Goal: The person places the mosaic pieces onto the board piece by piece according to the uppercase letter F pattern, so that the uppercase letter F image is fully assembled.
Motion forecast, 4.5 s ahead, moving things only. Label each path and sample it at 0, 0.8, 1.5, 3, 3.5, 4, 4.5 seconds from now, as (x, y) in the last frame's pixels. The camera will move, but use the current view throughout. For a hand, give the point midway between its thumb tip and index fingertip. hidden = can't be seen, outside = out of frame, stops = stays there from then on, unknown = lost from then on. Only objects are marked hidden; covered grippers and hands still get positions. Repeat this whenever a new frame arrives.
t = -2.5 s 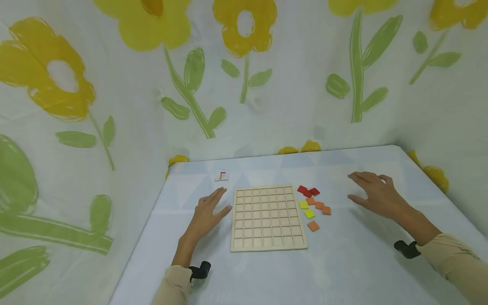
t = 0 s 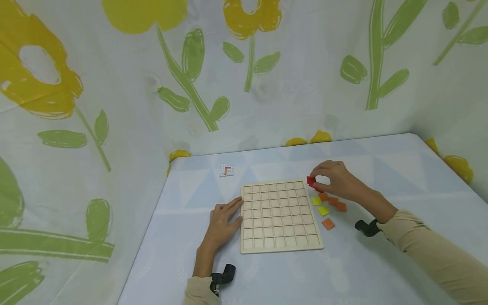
red square mosaic tile: (311, 180) (288, 179) (273, 182) (265, 194) stops
right hand: (312, 184) (289, 182) (274, 187) (267, 194) (291, 187) (312, 185) (320, 187)

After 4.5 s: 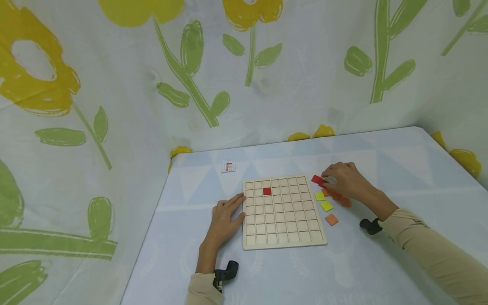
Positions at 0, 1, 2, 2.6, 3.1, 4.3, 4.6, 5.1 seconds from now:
red square mosaic tile: (323, 183) (324, 181) (308, 181) (294, 183) (287, 184) (276, 188) stops
right hand: (323, 183) (322, 185) (307, 187) (293, 187) (285, 188) (274, 192) (274, 193) (288, 185)

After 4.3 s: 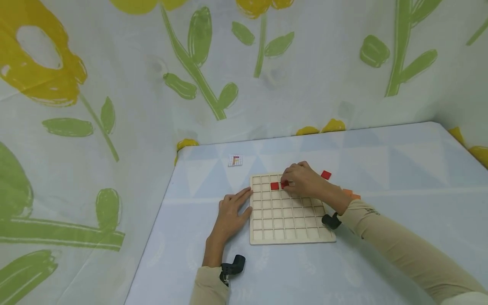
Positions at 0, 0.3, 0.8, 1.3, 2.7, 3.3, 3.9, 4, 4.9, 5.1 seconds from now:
red square mosaic tile: (326, 175) (326, 175) (326, 175) (326, 175) (327, 175) (321, 174) (313, 177) (312, 178) (298, 181) (296, 182)
right hand: (282, 188) (282, 189) (297, 181) (312, 179) (327, 178) (323, 178) (314, 182) (313, 183) (299, 184) (297, 185)

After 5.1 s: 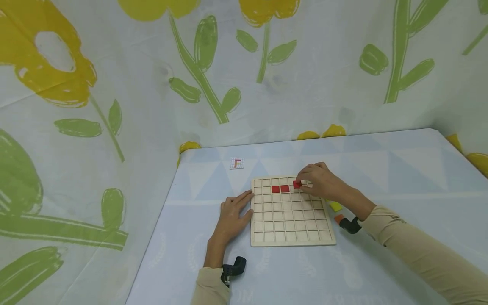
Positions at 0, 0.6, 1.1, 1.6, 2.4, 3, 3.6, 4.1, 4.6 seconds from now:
right hand: (298, 187) (296, 190) (295, 191) (295, 190) (314, 188) (333, 192) (347, 199) (355, 205) (356, 206)

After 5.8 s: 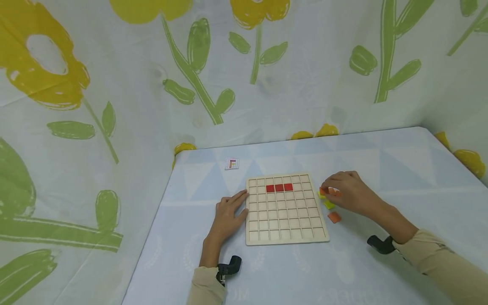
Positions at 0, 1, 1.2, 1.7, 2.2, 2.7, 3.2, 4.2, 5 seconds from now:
orange square mosaic tile: (325, 190) (303, 191) (299, 191) (288, 191) (283, 192) (276, 194) (271, 196) stops
right hand: (324, 195) (302, 196) (298, 196) (288, 194) (282, 196) (274, 199) (270, 199) (276, 197) (309, 201)

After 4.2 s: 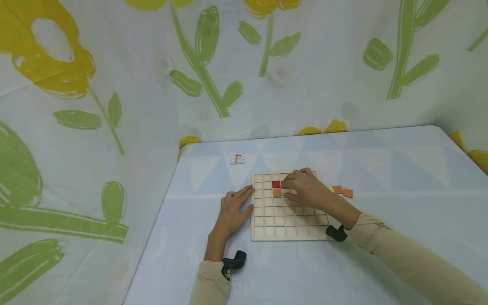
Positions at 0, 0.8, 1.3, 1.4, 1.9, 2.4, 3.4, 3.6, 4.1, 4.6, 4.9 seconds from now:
orange square mosaic tile: (342, 217) (342, 217) (342, 217) (342, 217) (343, 215) (342, 216) (326, 207) (321, 205) (312, 203) (304, 202) (298, 201)
right hand: (283, 193) (317, 199) (332, 205) (334, 207) (338, 218) (340, 220) (324, 210) (319, 210) (310, 208) (302, 207) (296, 206)

